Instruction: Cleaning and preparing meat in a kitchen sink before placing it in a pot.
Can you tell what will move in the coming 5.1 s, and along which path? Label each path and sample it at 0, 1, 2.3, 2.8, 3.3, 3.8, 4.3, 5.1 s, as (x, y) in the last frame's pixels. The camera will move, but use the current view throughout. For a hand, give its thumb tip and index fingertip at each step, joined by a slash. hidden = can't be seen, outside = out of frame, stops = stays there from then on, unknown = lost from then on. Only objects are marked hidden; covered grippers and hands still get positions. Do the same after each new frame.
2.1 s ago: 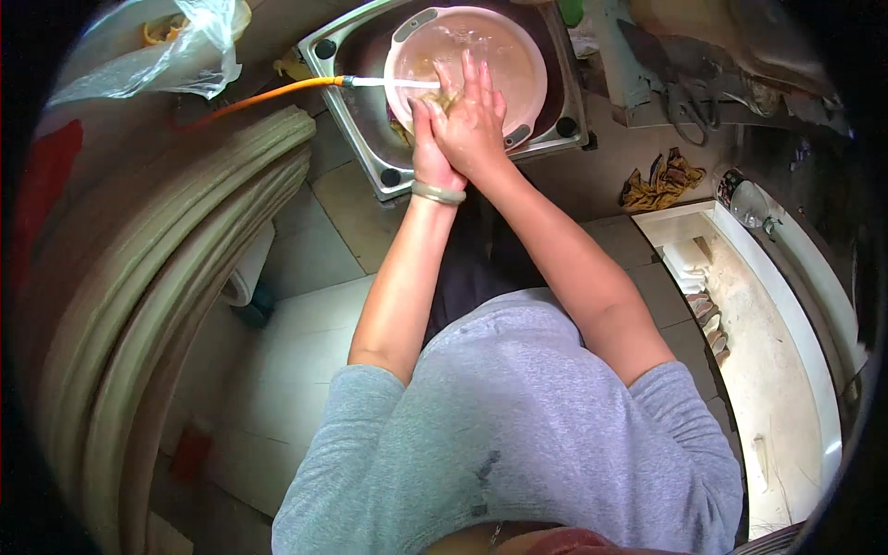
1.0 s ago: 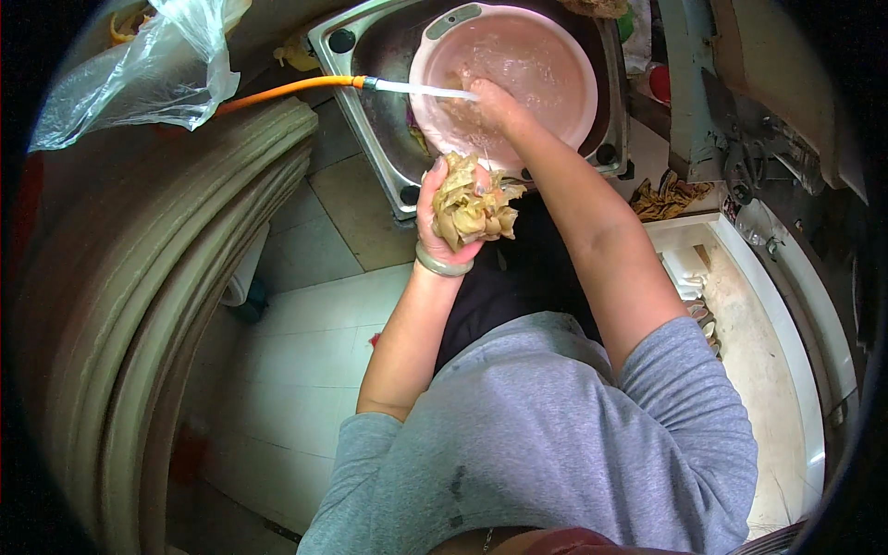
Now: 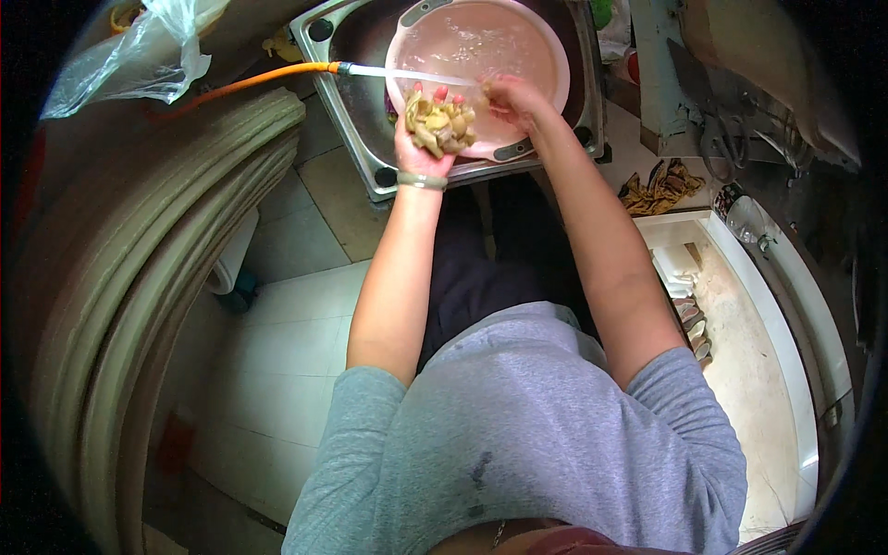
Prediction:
handful of pale yellowish meat pieces: (440, 125) (459, 96) (427, 110) (433, 158) (433, 209) (418, 210) (412, 199) (446, 198)
left hand: (405, 106)/(422, 88) (432, 102)/(411, 86) (407, 98)/(451, 92) (404, 129)/(456, 114) (410, 171)/(445, 175) (391, 178)/(427, 176) (386, 168)/(418, 131) (411, 172)/(477, 145)
right hand: (484, 88)/(477, 84) (470, 53)/(450, 63) (419, 108)/(432, 110) (433, 208)/(437, 132) (489, 43)/(490, 31) (485, 73)/(493, 66) (451, 92)/(455, 94) (499, 189)/(485, 167)

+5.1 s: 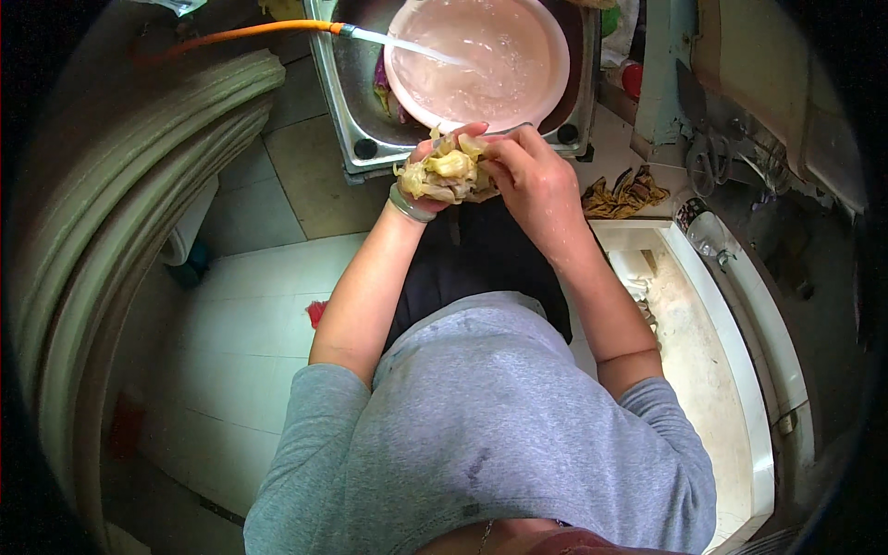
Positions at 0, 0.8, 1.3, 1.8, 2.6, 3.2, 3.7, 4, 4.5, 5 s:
handful of pale yellowish meat pieces: (447, 171) (427, 155) (421, 137) (380, 127) (715, 189) hidden hidden hidden hidden hidden
glass pot lid with black knob: hidden hidden hidden hidden hidden (842, 297) (809, 310) (809, 308) (806, 307) (809, 300)
left hand: (416, 140)/(480, 125) (382, 128)/(431, 108) (375, 112)/(428, 89) (337, 110)/(387, 78) (712, 179)/(749, 161) unknown
right hand: (502, 168)/(494, 145) (560, 258)/(544, 228) (592, 154)/(590, 138) (785, 257)/(788, 239) unknown

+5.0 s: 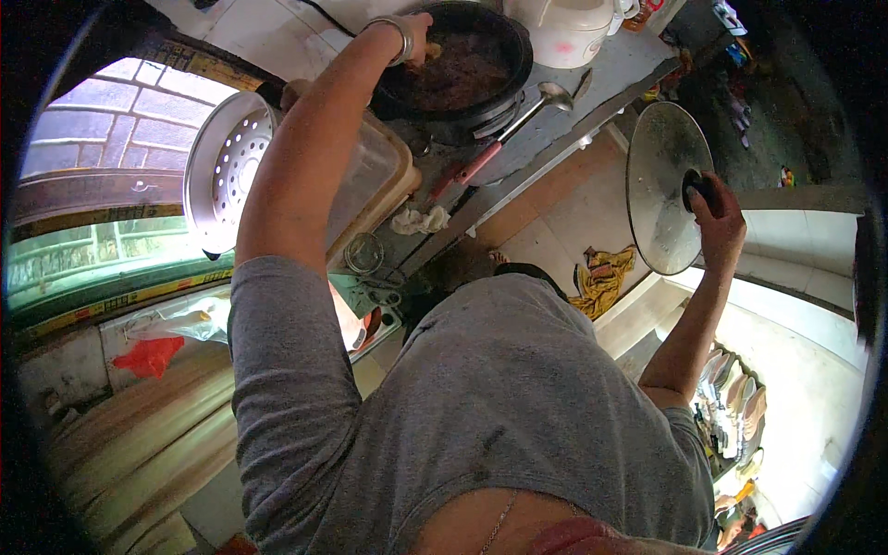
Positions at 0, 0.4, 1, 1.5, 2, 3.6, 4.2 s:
pink plastic basin: (347, 323) (347, 323) (347, 323) (347, 323) (309, 328) (280, 363) (264, 391)
glass pot lid with black knob: (670, 187) (615, 116) (448, 50) (446, 49) (390, 104) stops
left hand: (415, 58)/(421, 29) outside (240, 384)/(250, 375) (313, 394)/(316, 391) (331, 339)/(319, 337) (309, 396)/(307, 387) (293, 403)/(288, 392)
right hand: (693, 192)/(707, 178) (639, 100)/(651, 77) (435, 32)/(437, 11) (440, 18)/(427, 9) (340, 322)/(339, 296) (277, 405)/(278, 402) (278, 436)/(270, 427)

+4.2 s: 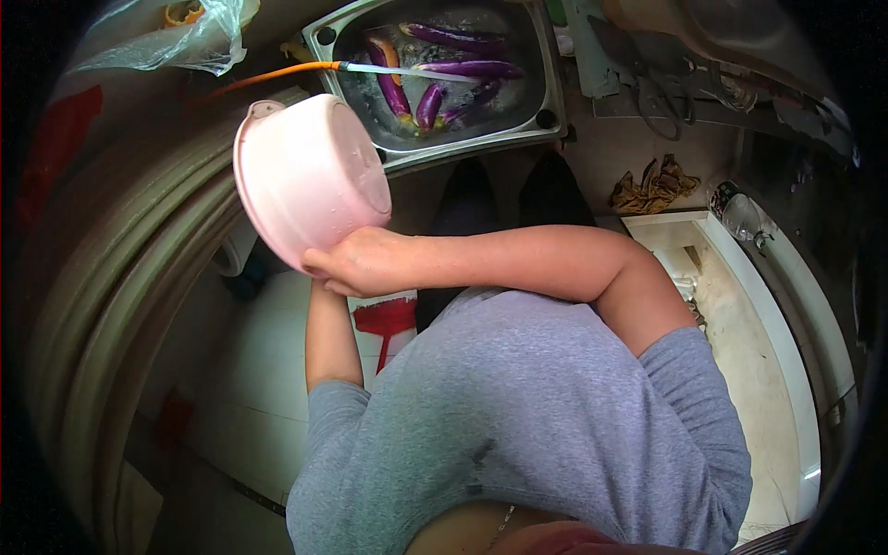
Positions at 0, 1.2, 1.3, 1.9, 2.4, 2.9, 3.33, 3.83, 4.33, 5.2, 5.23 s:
pink plastic basin: (312, 180) (447, 71) (446, 66) (444, 68) (445, 72) (436, 97) (451, 97) (456, 108) (407, 8) outside outside
left hand: (342, 204)/(324, 182) (334, 104)/(319, 97) (286, 91)/(268, 91) (206, 69)/(205, 68) (227, 63)/(201, 63) (403, 155)/(413, 151) (412, 151)/(404, 135) (568, 179)/(556, 117) (384, 188)/(362, 158) (369, 242)/(361, 223) (371, 238)/(362, 219)
right hand: (336, 285)/(320, 265) (495, 99)/(507, 102) (497, 93)/(509, 90) (493, 94)/(503, 90) (505, 100)/(511, 93) (508, 122)/(508, 107) (512, 114)/(508, 122) (494, 136)/(488, 142) (459, 57)/(458, 47) (378, 79)/(394, 58) (383, 87)/(396, 65)

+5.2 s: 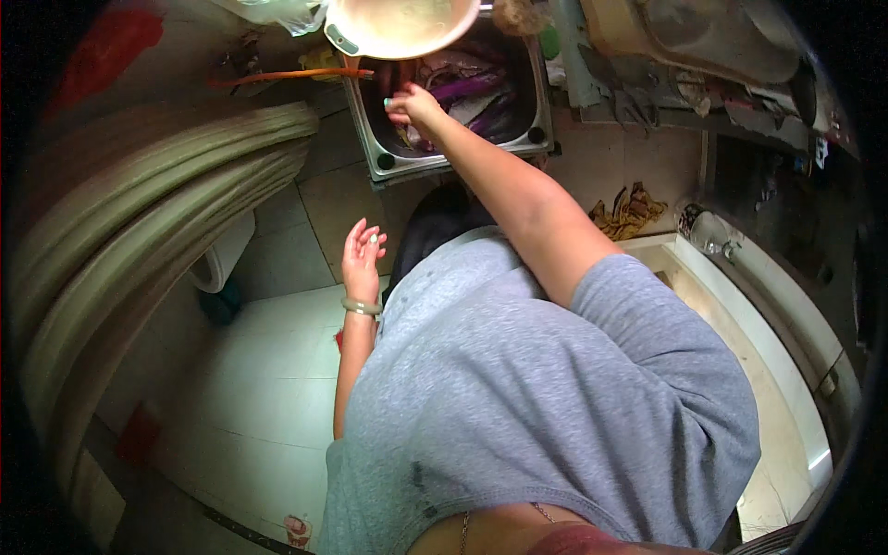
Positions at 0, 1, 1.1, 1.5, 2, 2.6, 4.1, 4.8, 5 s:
left hand: (372, 237)/(363, 221) (576, 172)/(574, 172) (603, 173)/(602, 170) (665, 185)/(653, 175) (705, 84)/(710, 67) (738, 103)/(743, 94) (655, 83)/(656, 69) (786, 191)/(790, 188) (792, 188)/(796, 187)
right hand: (387, 102)/(399, 86) (635, 253)/(631, 249) (633, 262)/(632, 256) (648, 277)/(646, 273) (668, 261)/(663, 259) (689, 246)/(691, 241) (674, 260)/(669, 263) (730, 248)/(728, 245) (728, 241)/(726, 239)

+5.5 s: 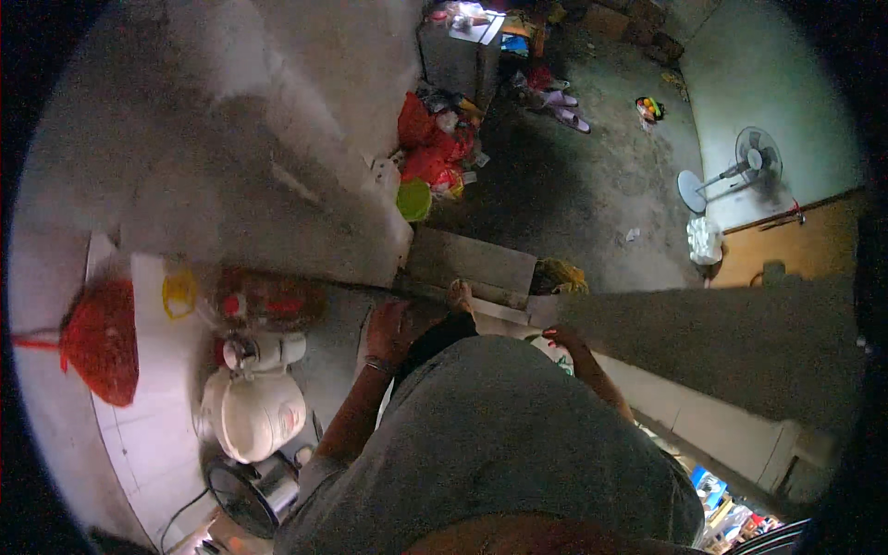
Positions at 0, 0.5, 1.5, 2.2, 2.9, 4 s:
small knotted clear plastic bag of food: hidden hidden (453, 25) (453, 25) (453, 25) (475, 58)
left hand: (406, 321)/(403, 308) (398, 240)/(396, 229) (437, 187)/(432, 191) (445, 147)/(439, 151) (496, 118)/(491, 124) (484, 77)/(477, 80)
right hand: (546, 335)/(543, 331) (569, 284)/(566, 287) (577, 232)/(575, 235) (564, 126)/(562, 127) (473, 25)/(468, 22) (480, 47)/(471, 50)

